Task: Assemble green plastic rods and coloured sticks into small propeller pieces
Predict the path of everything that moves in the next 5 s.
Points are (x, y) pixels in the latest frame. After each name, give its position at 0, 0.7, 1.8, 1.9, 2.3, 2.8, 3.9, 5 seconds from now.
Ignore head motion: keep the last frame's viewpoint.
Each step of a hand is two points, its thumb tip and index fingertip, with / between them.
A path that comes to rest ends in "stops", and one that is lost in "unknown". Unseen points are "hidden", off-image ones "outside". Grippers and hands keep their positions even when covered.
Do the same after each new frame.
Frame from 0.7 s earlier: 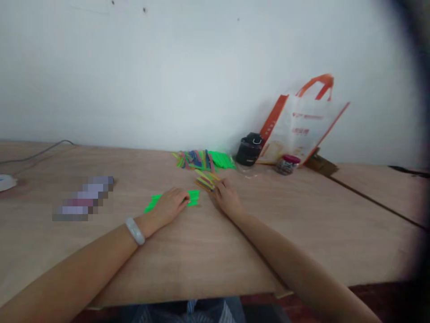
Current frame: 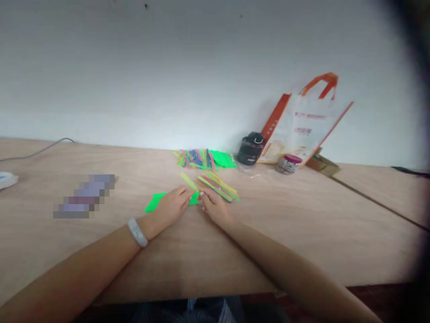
yellow propeller blade: (198, 191) (196, 195) (150, 175) (146, 174) stops
green plastic rod: (183, 196) (184, 195) (145, 182) (144, 178) (144, 177) (135, 190) stops
left hand: (190, 199)/(195, 194) (187, 198)/(191, 197) (143, 182)/(144, 184) (142, 181)/(143, 183) (143, 180)/(143, 181) (182, 206)/(183, 195) (186, 202)/(193, 198) (189, 199)/(191, 199)
right hand: (201, 193)/(194, 194) (197, 197)/(188, 194) (208, 188)/(201, 184) (209, 187)/(203, 182) (211, 186)/(206, 185) (215, 189)/(214, 189) (209, 192)/(205, 191) (199, 197)/(191, 196)

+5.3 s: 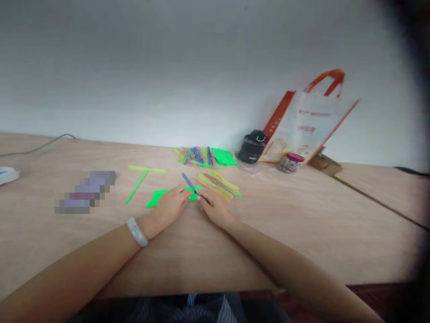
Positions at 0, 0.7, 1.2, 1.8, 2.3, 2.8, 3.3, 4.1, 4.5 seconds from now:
blue propeller blade: (196, 191) (187, 176) (146, 170) stops
green plastic rod: (187, 190) (182, 179) (144, 175) (144, 173) (135, 188) stops
orange propeller blade: hidden hidden hidden hidden (215, 187) (205, 186) (197, 190) stops
left hand: (189, 197)/(192, 197) (177, 187)/(183, 183) (143, 180)/(142, 180) (149, 177)/(145, 173) (189, 205)/(190, 203) (192, 207)/(191, 205) (193, 198)/(196, 195) (188, 197)/(191, 198) (189, 196)/(192, 198)
right hand: (199, 197)/(190, 194) (204, 191)/(199, 182) (203, 192)/(197, 190) (220, 183)/(217, 183) (214, 189)/(214, 190) (212, 190)/(207, 181) (204, 195)/(195, 194) (199, 199)/(189, 193) (199, 200)/(189, 194)

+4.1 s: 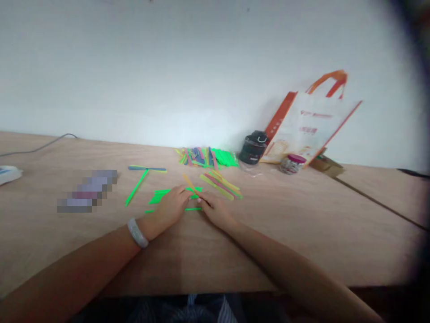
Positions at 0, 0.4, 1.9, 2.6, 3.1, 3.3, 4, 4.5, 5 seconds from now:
orange propeller blade: (196, 193) (197, 193) (147, 170) (148, 169) (148, 169) (148, 169) (148, 169) (148, 169) hidden
green plastic rod: (188, 195) (189, 194) (143, 175) (132, 190) (132, 190) (132, 190) (132, 190) (132, 190) hidden
yellow propeller blade: (218, 188) (218, 188) (218, 188) (215, 186) (204, 187) (202, 187) (195, 190) (195, 190) (159, 166)
green plastic rod: (185, 210) (185, 210) (185, 210) (185, 210) (158, 206) (188, 194) (190, 192) (189, 191) (158, 181)
left hand: (189, 198)/(191, 198) (190, 197)/(193, 199) (142, 178)/(143, 177) (193, 207)/(196, 203) (193, 202)/(194, 201) (191, 198)/(195, 196) (190, 197)/(192, 198) (189, 198)/(193, 198) (153, 174)/(156, 169)
right hand: (200, 200)/(190, 194) (199, 201)/(190, 195) (215, 185)/(210, 182) (219, 188)/(218, 188) (211, 190)/(208, 189) (205, 192)/(200, 193) (199, 199)/(190, 196) (199, 200)/(188, 194) (203, 194)/(199, 187)

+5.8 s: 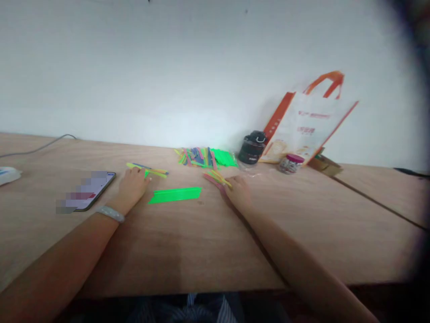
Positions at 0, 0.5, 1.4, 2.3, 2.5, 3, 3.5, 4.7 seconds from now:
green plastic rod: (145, 175) (133, 192) (133, 192) (133, 192) (133, 192) (133, 192) (133, 192) hidden
orange propeller blade: hidden (219, 185) (204, 186) (199, 189) (199, 190) (197, 190) (195, 191) (148, 173)
green plastic rod: hidden hidden (189, 204) (189, 190) (188, 190) (187, 190) (187, 191) hidden
left hand: (150, 176)/(145, 173) (184, 201)/(187, 195) (193, 205)/(191, 204) (190, 198)/(198, 193) (188, 198)/(195, 195) (188, 197)/(195, 195) (188, 199)/(194, 196) (148, 175)/(146, 170)
right hand: (226, 183)/(224, 181) (221, 185)/(220, 185) (210, 188)/(205, 187) (201, 193)/(193, 193) (200, 195)/(192, 191) (200, 197)/(190, 192) (199, 197)/(190, 193) (220, 186)/(221, 183)

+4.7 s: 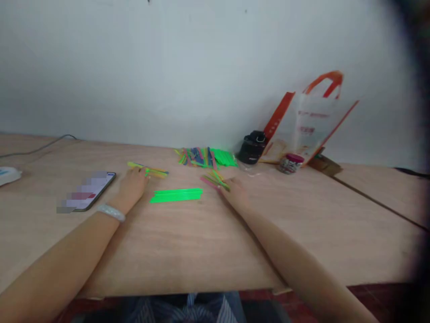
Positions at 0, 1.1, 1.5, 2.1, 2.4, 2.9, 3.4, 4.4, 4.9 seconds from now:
green propeller blade: (221, 183) (216, 186) (216, 185) (200, 193) (197, 193) (196, 194) (162, 166) (145, 169) (145, 169)
green plastic rod: hidden (190, 204) (189, 200) (189, 191) (189, 191) (189, 190) hidden hidden (128, 192)
green plastic rod: hidden hidden hidden hidden hidden hidden hidden (176, 200) (191, 201)
left hand: (148, 175)/(146, 170) (189, 203)/(190, 202) (189, 199)/(193, 197) (189, 198)/(195, 194) (188, 198)/(192, 197) (186, 199)/(190, 199) (160, 175)/(163, 170) (150, 173)/(146, 170) (190, 203)/(190, 202)
right hand: (220, 186)/(221, 183) (219, 189)/(218, 188) (219, 187)/(217, 183) (200, 193)/(196, 192) (198, 196)/(192, 195) (197, 198)/(191, 200) (204, 190)/(198, 184) (226, 181)/(223, 181) (217, 190)/(217, 190)

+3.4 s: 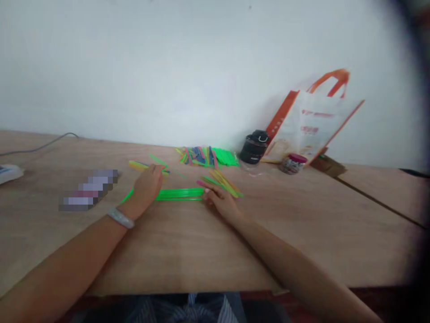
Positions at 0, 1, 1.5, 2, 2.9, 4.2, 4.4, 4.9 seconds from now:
green propeller blade: (164, 165) (147, 168) (147, 168) (147, 168) (147, 168) hidden hidden hidden
pink propeller blade: hidden (217, 189) (217, 189) (215, 190) (203, 192) (178, 171) (155, 164) (148, 167)
green plastic rod: hidden (177, 199) (192, 200) (194, 202) (193, 192) (174, 174) (167, 177) (150, 184)
left hand: (161, 174)/(164, 169) (152, 172)/(147, 169) (192, 203)/(192, 202) (194, 203)/(194, 203) (191, 199)/(199, 196) (171, 182)/(177, 176) (152, 172)/(156, 166) (148, 173)/(150, 171)
right hand: (206, 190)/(199, 183) (228, 181)/(224, 181) (219, 190)/(219, 190) (219, 191)/(218, 190) (203, 195)/(199, 197) (202, 195)/(196, 191) (201, 196)/(196, 194) (216, 185)/(213, 185)

